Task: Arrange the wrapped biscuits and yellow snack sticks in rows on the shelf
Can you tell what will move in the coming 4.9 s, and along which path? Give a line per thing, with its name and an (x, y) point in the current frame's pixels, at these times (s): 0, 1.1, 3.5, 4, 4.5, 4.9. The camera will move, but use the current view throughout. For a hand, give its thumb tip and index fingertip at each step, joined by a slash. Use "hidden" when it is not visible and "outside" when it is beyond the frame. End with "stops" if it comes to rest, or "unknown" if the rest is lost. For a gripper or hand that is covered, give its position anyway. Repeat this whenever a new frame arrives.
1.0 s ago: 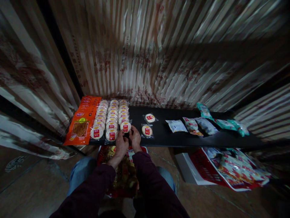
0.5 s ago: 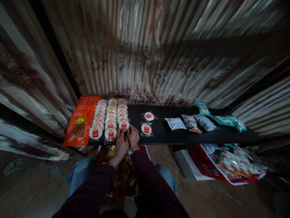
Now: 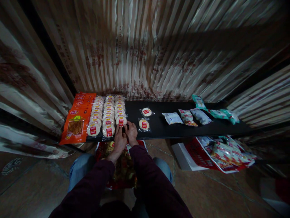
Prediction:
left hand: (123, 133)/(123, 125) (125, 172)/(127, 163) (127, 179)/(132, 175) (125, 176)/(127, 174) (122, 170)/(123, 165) (113, 164)/(114, 156)
right hand: (126, 125)/(126, 122) (132, 167)/(134, 158) unknown

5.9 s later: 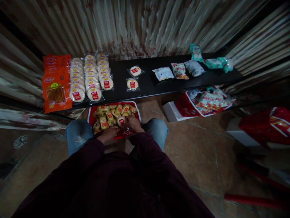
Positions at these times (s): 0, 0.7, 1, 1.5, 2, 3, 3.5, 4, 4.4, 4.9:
round wrapped biscuit with red label: (122, 122) (123, 120) (124, 119) (125, 116) (122, 115) (111, 118) (110, 119) (117, 127) (119, 119) (116, 122)
left hand: (116, 134)/(119, 133) (115, 133)/(117, 133) (112, 134)/(114, 136) (110, 126)/(107, 119) (116, 131)/(119, 125) (110, 124)/(108, 123) (108, 125)/(108, 125) (114, 127)/(114, 126) (112, 123)/(112, 122) (112, 120)/(111, 118)
right hand: (126, 119)/(127, 119) (127, 117)/(129, 118) (127, 116)/(129, 116) (129, 115)/(130, 116) (126, 115)/(126, 116) (115, 122)/(116, 121) (118, 126)/(117, 126) (121, 119)/(119, 118) (123, 119)/(125, 116) (121, 120)/(123, 119)

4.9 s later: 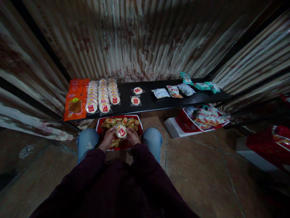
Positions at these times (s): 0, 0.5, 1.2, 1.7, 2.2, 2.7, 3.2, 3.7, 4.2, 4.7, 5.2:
round wrapped biscuit with red label: (121, 131) (125, 127) (118, 129) (119, 130) (120, 128) (123, 127) (122, 128) (121, 126) (121, 121) (121, 117) (120, 112)
left hand: (118, 130)/(117, 128) (118, 129)/(117, 128) (115, 130)/(117, 129) (115, 130)/(118, 127) (120, 129)/(120, 126) (122, 130)/(119, 124) (120, 129)/(118, 128) (119, 127)/(117, 125) (118, 123)/(117, 122) (118, 120)/(117, 119) (115, 116)/(114, 115)
right hand: (126, 130)/(127, 130) (129, 128)/(129, 126) (125, 132)/(123, 128) (124, 132)/(123, 130) (122, 134)/(122, 128) (125, 130)/(123, 128) (126, 129)/(124, 127) (125, 128)/(124, 127) (125, 124)/(124, 123) (126, 120)/(125, 118) (125, 115)/(124, 114)

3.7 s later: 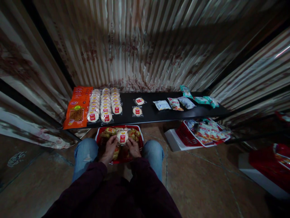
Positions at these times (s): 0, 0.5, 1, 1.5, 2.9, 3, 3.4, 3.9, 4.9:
round wrapped biscuit with red label: (122, 137) (122, 132) (123, 128) (122, 122) (120, 112) (120, 112) (120, 112) (119, 113) (119, 116)
left hand: (120, 138)/(118, 136) (119, 134)/(118, 133) (119, 131)/(118, 130) (117, 126)/(115, 125) (117, 121)/(118, 114) (116, 121)/(118, 114) (117, 123)/(118, 115) (119, 126)/(123, 118) (123, 131)/(128, 127)
right hand: (126, 140)/(125, 138) (126, 136)/(125, 134) (128, 132)/(126, 129) (127, 126)/(126, 124) (126, 116)/(125, 115) (126, 116)/(125, 115) (126, 115)/(125, 115) (125, 116)/(124, 116) (135, 120)/(137, 115)

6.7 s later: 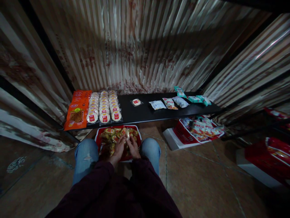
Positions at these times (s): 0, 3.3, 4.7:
round wrapped biscuit with red label: (127, 135) (114, 147) (99, 122)
right hand: (127, 138)/(126, 135) (117, 148)/(117, 146) (103, 125)/(103, 120)

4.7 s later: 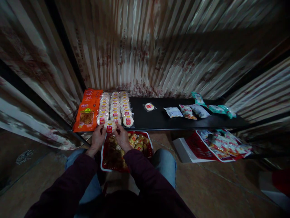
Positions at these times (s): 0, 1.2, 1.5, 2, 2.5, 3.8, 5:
round wrapped biscuit with red label: (110, 127) (103, 122) (104, 122) (103, 122) (104, 121) (104, 119) (105, 118)
left hand: (104, 127)/(105, 124) (105, 128)/(102, 121) (106, 128)/(102, 121) (106, 128)/(105, 120) (106, 127)/(105, 119) (106, 125)/(107, 117) (107, 123)/(106, 116)
right hand: (114, 131)/(114, 125) (109, 125)/(110, 118) (114, 125)/(114, 118) (114, 123)/(117, 115) (115, 123)/(118, 114) (115, 120)/(117, 112) (115, 120)/(117, 112)

